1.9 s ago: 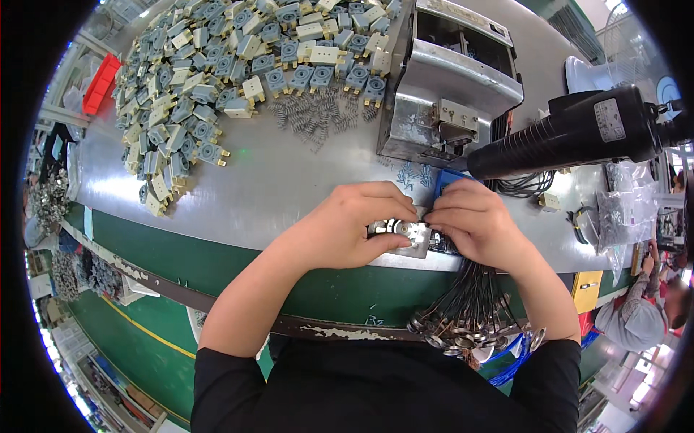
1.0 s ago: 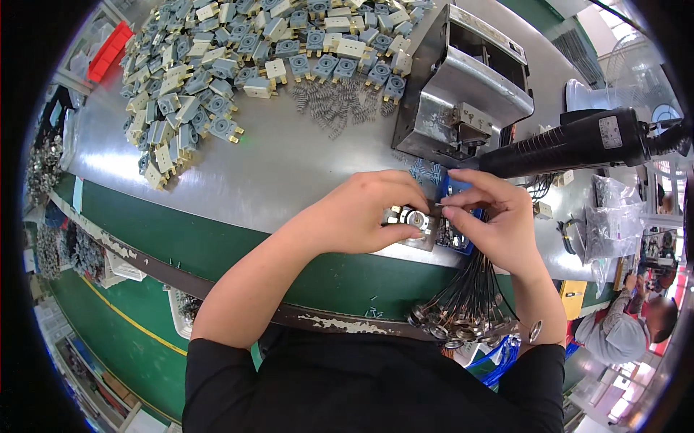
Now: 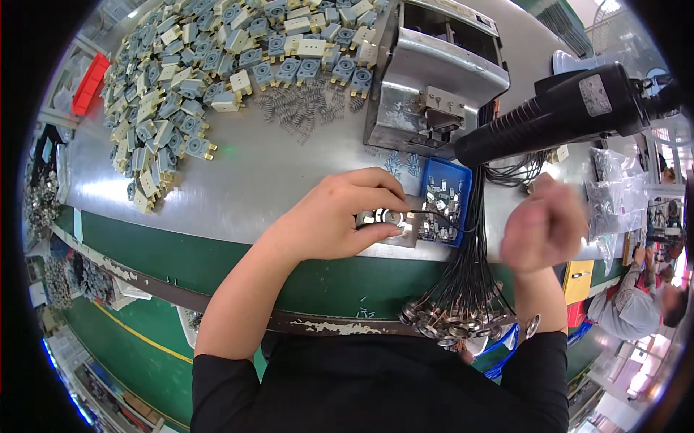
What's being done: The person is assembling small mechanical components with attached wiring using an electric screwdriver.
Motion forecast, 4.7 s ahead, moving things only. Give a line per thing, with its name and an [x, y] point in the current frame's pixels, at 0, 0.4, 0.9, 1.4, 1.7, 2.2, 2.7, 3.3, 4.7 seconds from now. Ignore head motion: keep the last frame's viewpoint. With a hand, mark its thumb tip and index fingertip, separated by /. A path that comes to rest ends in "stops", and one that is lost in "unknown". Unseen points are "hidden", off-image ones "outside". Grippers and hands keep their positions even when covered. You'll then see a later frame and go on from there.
black electric screwdriver: [553, 115] [549, 93] [556, 65] [553, 63] [545, 71] [534, 177] [527, 207] [524, 210] [564, 83]
right hand: [518, 206]/[538, 176] [609, 132]/[496, 39] [636, 95]/outside [629, 95]/[522, 5] [637, 109]/[505, 6] [628, 253]/[500, 56] [580, 316]/[490, 127] [604, 298]/[516, 109] [647, 118]/[547, 11]

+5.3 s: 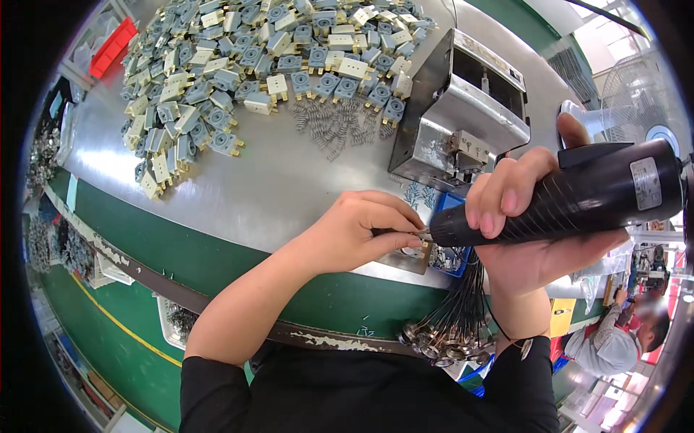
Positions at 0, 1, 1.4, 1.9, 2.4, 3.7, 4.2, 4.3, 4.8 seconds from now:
black electric screwdriver: [564, 199] [537, 202] [535, 220] [527, 228] [538, 222] [561, 159] stops
thermostat assembly with metal disc and black wire: [401, 238] [405, 241] [406, 240] [410, 238] [411, 239] [408, 257] [552, 248] [599, 187] [567, 186]
left hand: [409, 248]/[415, 232] [412, 262]/[411, 238] [412, 263]/[413, 236] [411, 262]/[411, 234] [410, 261]/[414, 236] [419, 274]/[415, 257] [422, 301]/[421, 268] [416, 303]/[421, 271] [413, 313]/[416, 298]
right hand: [638, 250]/[556, 91] [601, 267]/[500, 107] [578, 302]/[488, 120] [565, 323]/[479, 161] [591, 309]/[505, 113] [428, 278]/[430, 246] [540, 237]/[550, 225] [588, 190]/[583, 185] [549, 200]/[556, 200]

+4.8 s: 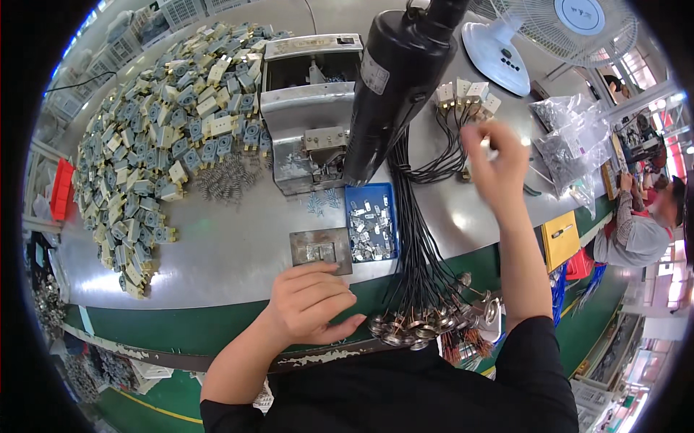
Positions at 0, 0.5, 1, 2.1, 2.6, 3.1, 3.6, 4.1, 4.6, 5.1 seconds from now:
round metal disc with black wire: hidden hidden [431, 333] [313, 303] [332, 283] [346, 282] [364, 299] [342, 286] [328, 249] [321, 258]
left hand: [361, 312]/[351, 298] [361, 310]/[354, 302] [409, 345]/[410, 285] [299, 306]/[305, 314] [337, 287]/[350, 267] [343, 291]/[353, 259] [372, 310]/[368, 298] [332, 293]/[352, 276] [337, 253]/[333, 233] [324, 261]/[330, 244]
right hand: [461, 136]/[473, 131] [415, 202]/[428, 207] [419, 236]/[428, 248] [352, 308]/[338, 302] [364, 288]/[352, 283] [364, 301]/[369, 284] [352, 303]/[386, 280] [367, 278]/[343, 261] [368, 271]/[330, 234] [364, 260]/[328, 239]

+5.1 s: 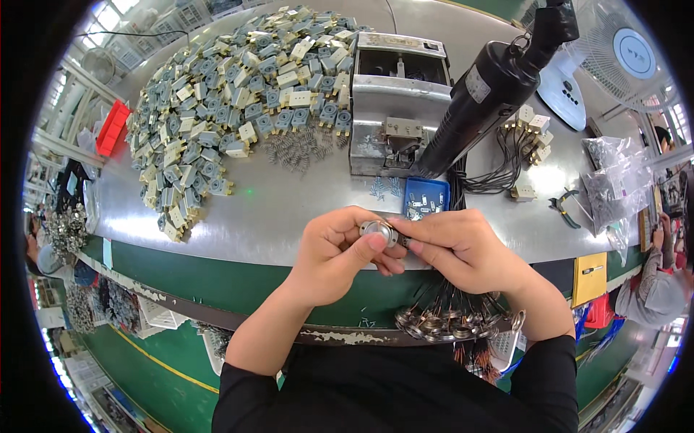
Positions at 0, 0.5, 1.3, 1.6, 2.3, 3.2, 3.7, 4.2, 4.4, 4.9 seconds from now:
round metal disc with black wire: [377, 234] [408, 253] [413, 250] [401, 249] [473, 213] [459, 236] [408, 220] [415, 218] [402, 224] [379, 227]
grey and cream switch body with brass tabs: [220, 187] [226, 202] [236, 224] [260, 230] [375, 236] [367, 234] [367, 234] [367, 234] [367, 234] [354, 232]
left hand: [380, 237]/[387, 224] [264, 203]/[255, 177] [236, 240]/[228, 213] [267, 241]/[255, 214] [382, 250]/[382, 225] [353, 194]/[353, 185] [349, 214]/[359, 196] [377, 245]/[380, 227] [378, 246]/[379, 224] [380, 242]/[379, 211]
right hand: [417, 243]/[390, 217] [435, 250]/[419, 224] [437, 224]/[435, 213] [440, 226]/[438, 217] [451, 229]/[456, 223] [444, 248]/[434, 239] [437, 247]/[428, 243] [439, 231]/[429, 231] [427, 235]/[419, 234] [411, 231]/[405, 227]

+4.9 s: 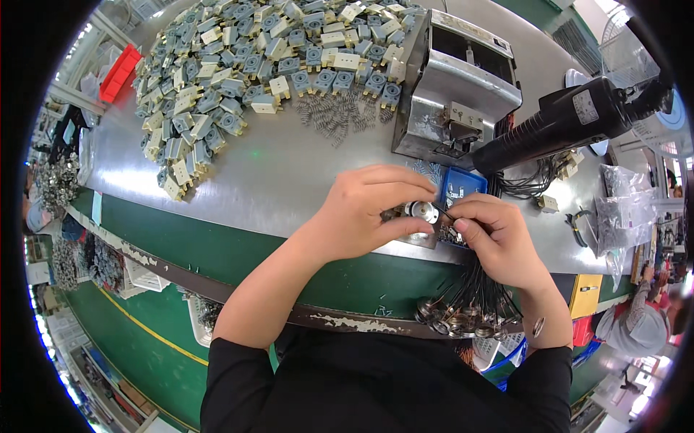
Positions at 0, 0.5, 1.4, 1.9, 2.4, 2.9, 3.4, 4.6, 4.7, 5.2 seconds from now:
black electric screwdriver: [551, 124] [551, 124] [551, 124] [551, 124] [551, 124] [551, 124] [551, 124] [563, 77] [559, 75] [554, 72]
round metal disc with black wire: [423, 212] [416, 218] [416, 221] [413, 217] [414, 217] [415, 218] stops
left hand: [421, 228]/[429, 196] [417, 233]/[421, 209] [415, 238]/[422, 214] [417, 234]/[422, 211] [418, 233]/[421, 211] [419, 235]/[422, 212] [418, 237]/[422, 209] [416, 238]/[425, 217] stops
right hand: [456, 222]/[449, 216] [451, 227]/[442, 219] [450, 226]/[437, 216] [453, 213]/[445, 202] [443, 219]/[441, 214] [440, 222]/[438, 214] [436, 219]/[438, 210] [635, 104]/[549, 24] [629, 99]/[544, 24] [621, 88]/[534, 22]

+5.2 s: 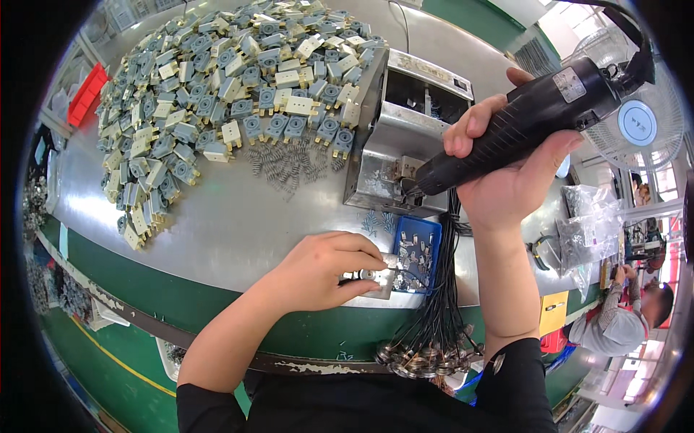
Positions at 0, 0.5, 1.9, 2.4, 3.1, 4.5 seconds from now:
black electric screwdriver: [518, 124] [516, 124] [493, 231] [489, 251] [484, 268] [510, 147]
right hand: [593, 144]/[502, 66] [591, 143]/[497, 73] [578, 277]/[453, 141] [566, 306]/[454, 173] [562, 334]/[458, 193] [603, 182]/[490, 88]

